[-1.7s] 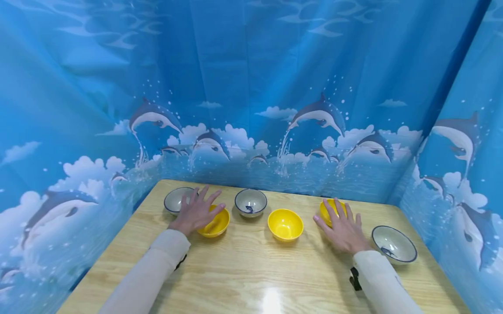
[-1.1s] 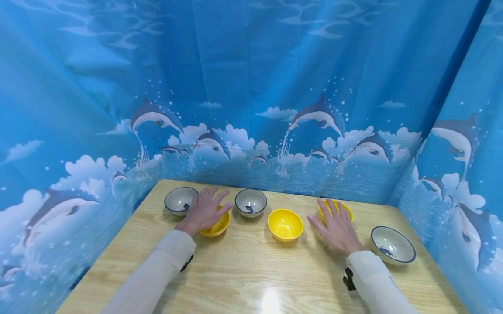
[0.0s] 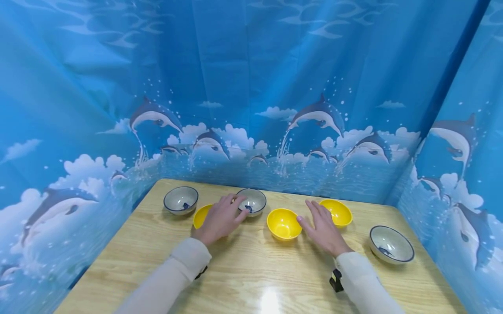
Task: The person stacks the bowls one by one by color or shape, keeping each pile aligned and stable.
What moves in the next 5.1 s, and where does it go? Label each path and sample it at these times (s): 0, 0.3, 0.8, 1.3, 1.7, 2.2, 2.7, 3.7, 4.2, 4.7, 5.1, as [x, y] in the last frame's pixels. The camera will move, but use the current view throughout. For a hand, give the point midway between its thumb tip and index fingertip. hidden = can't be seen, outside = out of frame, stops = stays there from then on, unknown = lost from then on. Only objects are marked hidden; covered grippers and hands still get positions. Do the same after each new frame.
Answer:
yellow plastic bowl: [284, 225] [284, 225] [284, 225] [284, 225] [284, 225] [285, 225] [284, 226] [273, 238] [271, 252] [269, 261] [264, 269]
left hand: [248, 204] [253, 208] [261, 212] [265, 214] [267, 217] [268, 218] [269, 219] [258, 226] [256, 238] [254, 246] [251, 253]
right hand: [302, 208] [299, 210] [296, 213] [294, 216] [294, 217] [292, 218] [292, 220] [285, 233] [284, 244] [281, 253] [278, 259]

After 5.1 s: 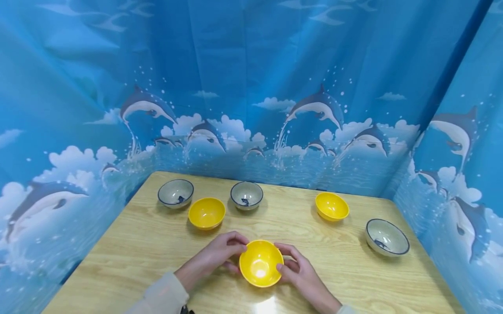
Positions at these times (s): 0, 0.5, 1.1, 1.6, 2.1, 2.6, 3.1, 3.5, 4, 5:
yellow plastic bowl: [207, 214] [207, 214] [207, 214] [207, 214] [207, 214] [207, 214] [206, 214] [206, 216] [210, 219] [226, 226]
left hand: [248, 247] [244, 252] [243, 249] [224, 223] [200, 208] [190, 209] [190, 209] [190, 210] [193, 211] [211, 214]

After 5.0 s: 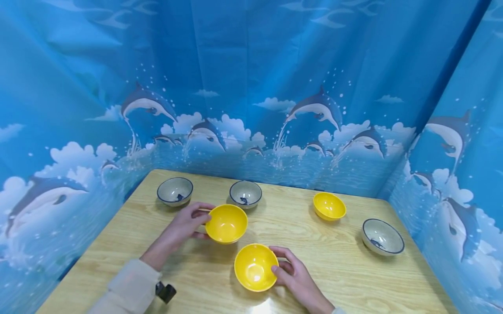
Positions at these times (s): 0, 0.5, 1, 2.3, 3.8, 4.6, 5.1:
yellow plastic bowl: [226, 224] [231, 228] [239, 237] [251, 255] [256, 265] stops
left hand: [211, 212] [218, 215] [227, 223] [241, 238] [247, 247] stops
right hand: [269, 256] [269, 256] [269, 256] [270, 256] [272, 255] [290, 236] [320, 218]

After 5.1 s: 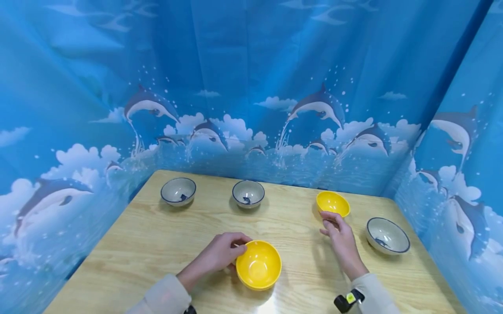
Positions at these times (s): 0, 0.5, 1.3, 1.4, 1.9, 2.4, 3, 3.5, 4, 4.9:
yellow plastic bowl: [333, 205] [333, 205] [333, 205] [333, 205] [333, 205] [332, 207] [326, 209] [312, 212] [298, 218] [275, 242]
right hand: [323, 217] [337, 209] [348, 204] [349, 204] [350, 208] [347, 210] [341, 211] [327, 211] [311, 214] [287, 228]

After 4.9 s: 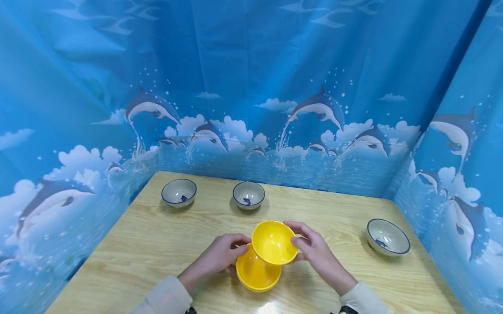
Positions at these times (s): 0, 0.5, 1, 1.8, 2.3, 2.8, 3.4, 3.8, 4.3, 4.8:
yellow plastic bowl: [275, 242] [268, 251] [262, 259] [260, 262] [259, 264] [247, 261] [224, 259] [219, 260] stops
left hand: [251, 246] [251, 246] [252, 245] [249, 244] [248, 244] [236, 239] [218, 237] [213, 235] stops
right hand: [287, 229] [279, 236] [273, 243] [272, 248] [270, 248] [260, 247] [239, 246] [234, 246] [259, 241] [290, 226]

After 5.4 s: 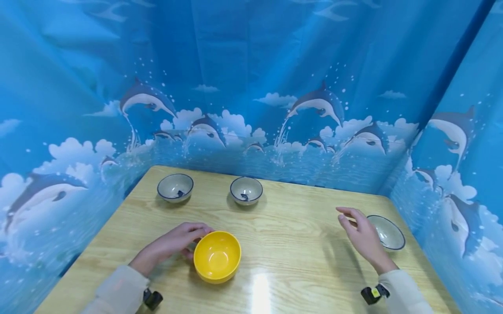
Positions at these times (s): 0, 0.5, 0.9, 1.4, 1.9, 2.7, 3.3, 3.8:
grey ceramic bowl with blue rim: [386, 233] [386, 233] [386, 233] [386, 233] [382, 234] [382, 235] [375, 235] [358, 237]
right hand: [338, 211] [355, 213] [364, 218] [376, 220] [391, 222] [400, 230] [392, 232] [372, 230]

